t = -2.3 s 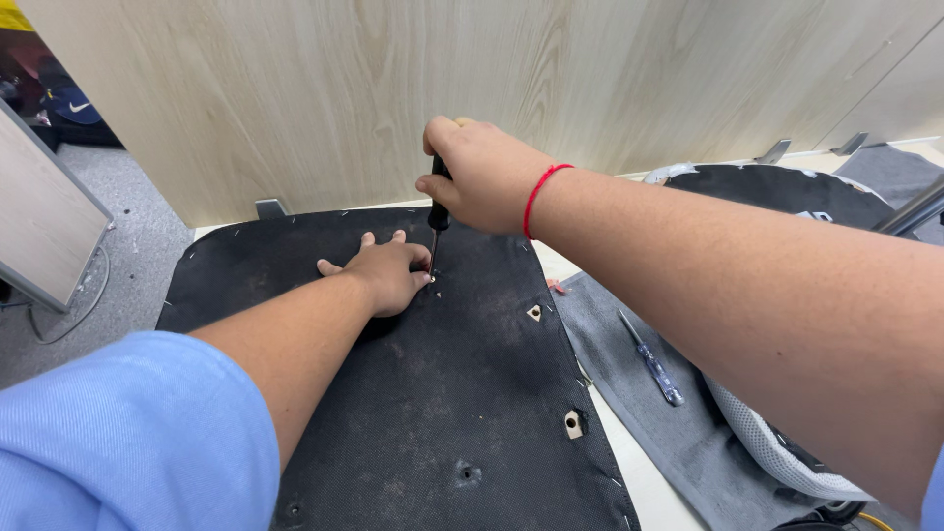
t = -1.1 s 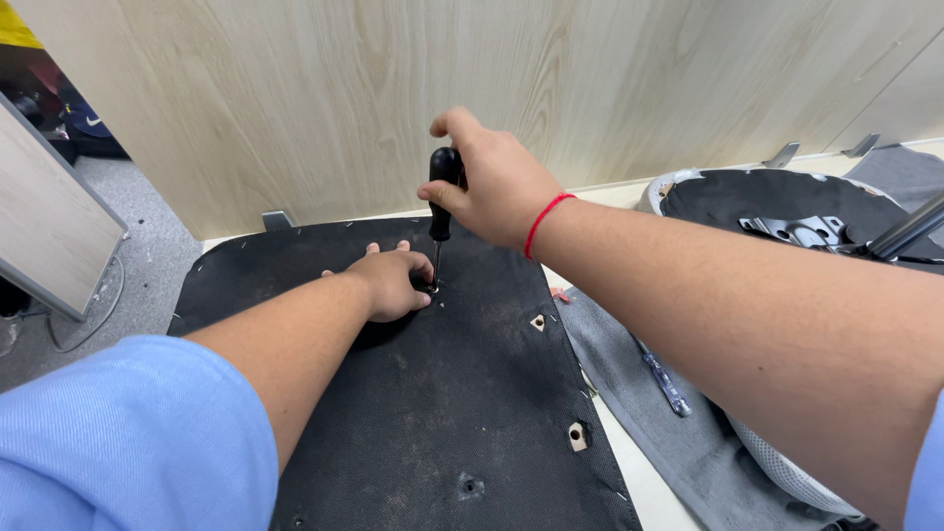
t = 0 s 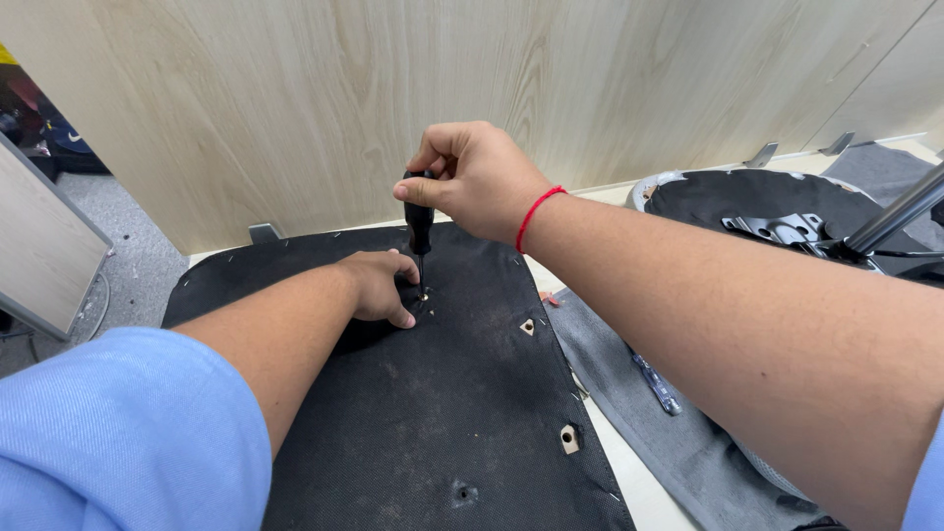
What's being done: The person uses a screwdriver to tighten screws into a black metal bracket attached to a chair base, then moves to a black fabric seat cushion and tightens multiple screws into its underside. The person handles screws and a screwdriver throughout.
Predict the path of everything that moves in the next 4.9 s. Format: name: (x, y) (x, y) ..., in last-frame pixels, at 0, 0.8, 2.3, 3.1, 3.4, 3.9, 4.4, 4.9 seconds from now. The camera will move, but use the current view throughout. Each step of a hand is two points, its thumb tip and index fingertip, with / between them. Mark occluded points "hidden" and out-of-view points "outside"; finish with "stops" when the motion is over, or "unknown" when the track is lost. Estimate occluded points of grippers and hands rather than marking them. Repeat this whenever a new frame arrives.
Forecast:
right hand: (401, 192)/(415, 185) (404, 192)/(408, 162) (406, 188)/(418, 181) (416, 174)/(410, 160) (402, 182)/(409, 174) (417, 187)/(395, 169) (415, 192)/(435, 188) (408, 198)/(415, 185)

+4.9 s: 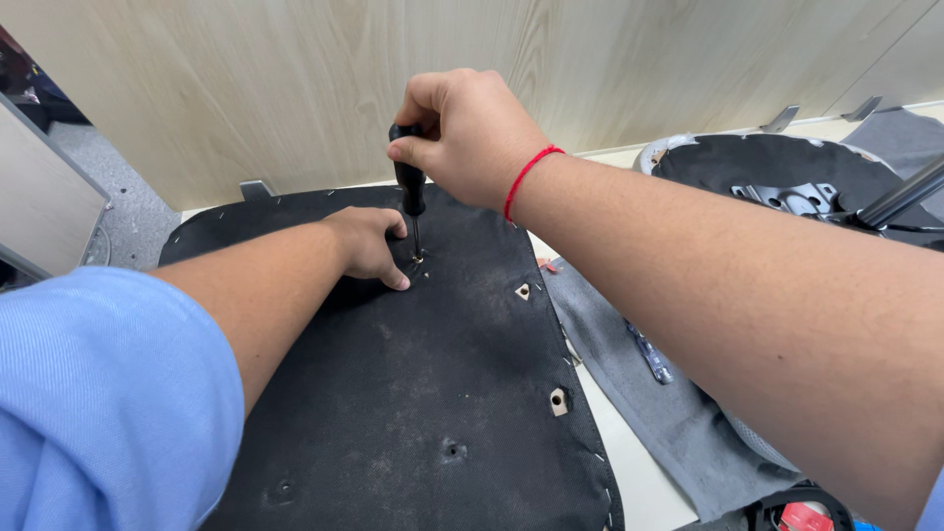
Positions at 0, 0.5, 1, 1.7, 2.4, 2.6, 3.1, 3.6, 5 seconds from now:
left hand: (402, 291)/(399, 237) (399, 292)/(394, 240) (401, 293)/(391, 241) (406, 291)/(392, 238) (387, 303)/(391, 237) (388, 304)/(390, 238) (390, 301)/(394, 238) (412, 261)/(420, 254) (365, 280)/(395, 228)
right hand: (394, 147)/(403, 132) (393, 147)/(406, 136) (428, 137)/(421, 112) (431, 132)/(428, 119) (430, 151)/(437, 133) (420, 147)/(434, 144) (423, 150)/(418, 131) (410, 165)/(422, 131) (412, 143)/(418, 130)

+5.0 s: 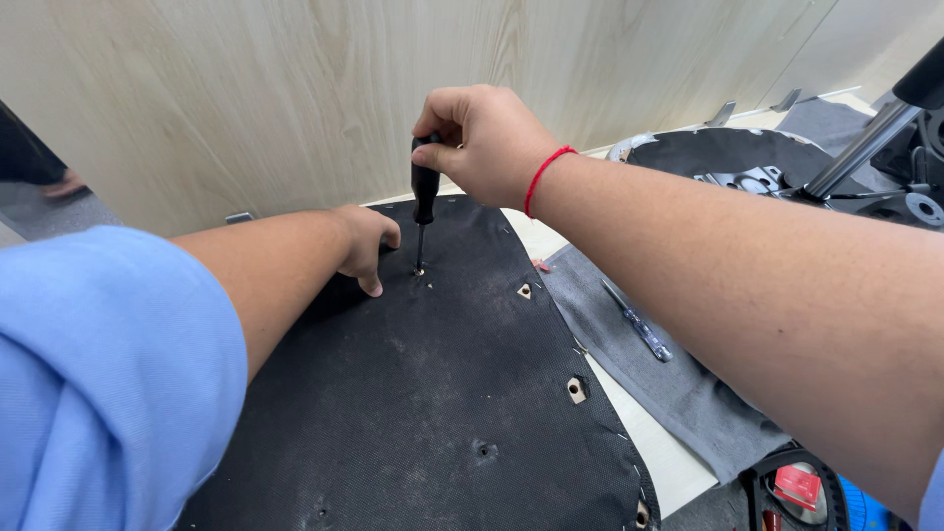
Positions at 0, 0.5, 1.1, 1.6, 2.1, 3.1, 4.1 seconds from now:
right hand: (418, 156)/(421, 144) (389, 163)/(400, 153) (398, 149)/(404, 138) (411, 153)/(407, 136) (413, 150)/(404, 130) (403, 148)/(408, 141) (402, 145)/(400, 131)

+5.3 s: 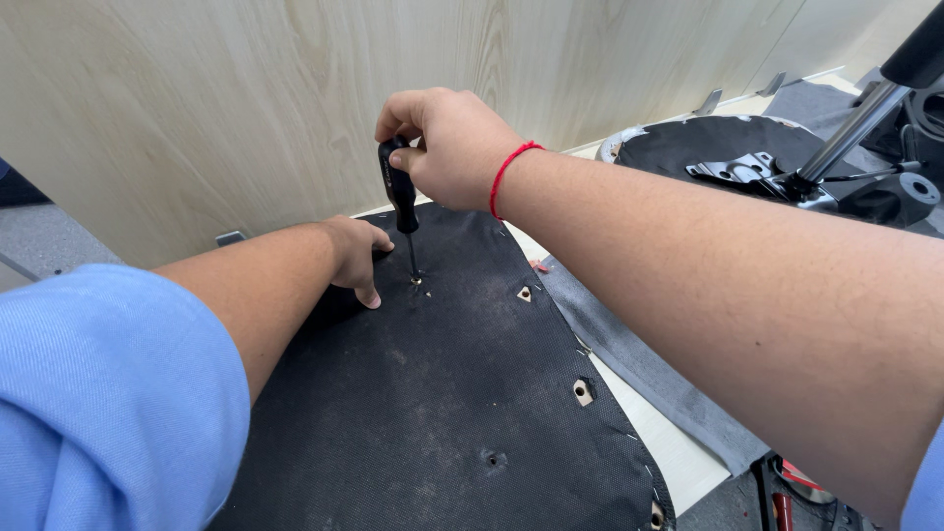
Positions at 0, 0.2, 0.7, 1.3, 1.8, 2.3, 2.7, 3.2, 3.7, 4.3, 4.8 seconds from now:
black-handled screwdriver: (404, 214) (403, 216) (408, 220) (410, 221) (413, 217) (409, 219) (412, 220) (465, 202) (537, 359) (569, 333) (523, 206)
right hand: (397, 158)/(382, 142) (392, 159)/(380, 143) (385, 164)/(391, 162) (389, 162)/(396, 156) (408, 160)/(397, 145) (406, 162)/(389, 141) (379, 179)/(398, 146) (475, 163)/(480, 119) (548, 297)/(545, 273) (582, 277)/(583, 257) (541, 165)/(568, 134)

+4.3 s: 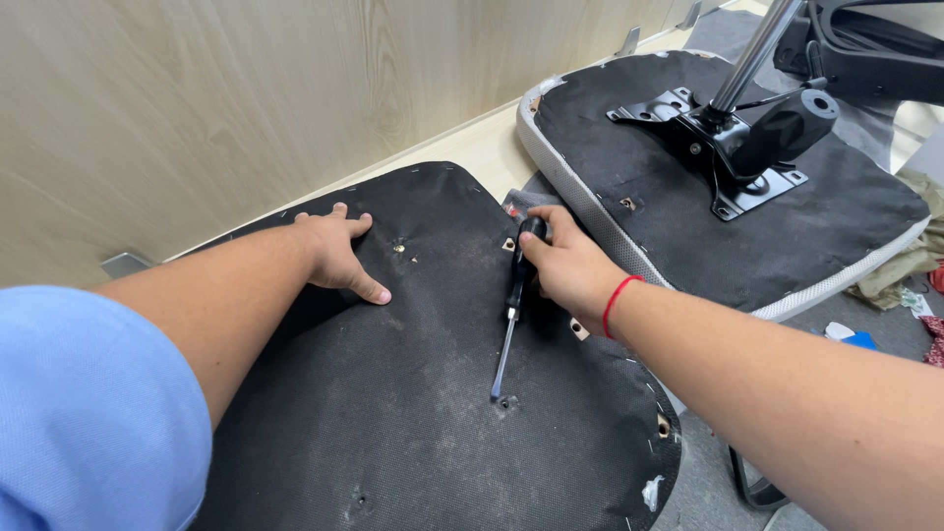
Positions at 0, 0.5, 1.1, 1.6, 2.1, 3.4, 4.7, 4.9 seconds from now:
black-handled screwdriver: (515, 298) (447, 176) (442, 177) (406, 175) (383, 181) (393, 166) stops
left hand: (385, 305)/(366, 217) (394, 302)/(377, 215) (394, 303)/(377, 216) (396, 303)/(379, 216) (396, 302)/(377, 214) (393, 298)/(376, 214) (403, 248)/(405, 248) (402, 247)/(403, 246)
right hand: (518, 240)/(519, 220) (456, 130)/(479, 94) (454, 142)/(474, 106) (410, 144)/(402, 98) (349, 121)/(355, 99) (376, 92)/(384, 87) (371, 127)/(390, 97) (369, 122)/(392, 98)

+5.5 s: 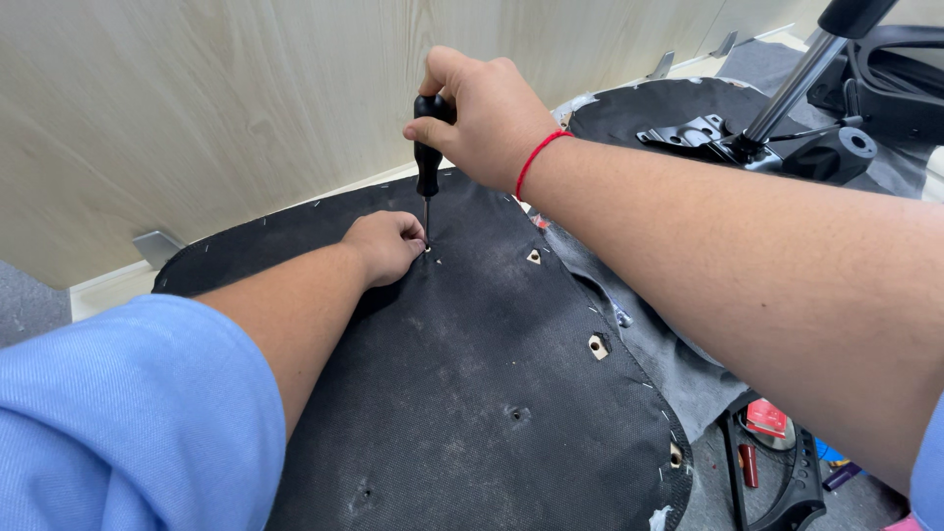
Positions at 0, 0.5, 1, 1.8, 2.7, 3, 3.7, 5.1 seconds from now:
left hand: (421, 246)/(421, 248) (415, 268)/(420, 232) (418, 268)/(418, 230) (413, 242)/(417, 220) (412, 286)/(418, 236) (403, 297)/(412, 226) (406, 292)/(412, 227) (418, 229)/(411, 180)
right hand: (410, 130)/(435, 107) (423, 109)/(439, 111) (407, 116)/(416, 113) (432, 101)/(444, 107) (424, 115)/(420, 104) (418, 107)/(421, 107) (414, 120)/(406, 104) (439, 120)/(445, 106)

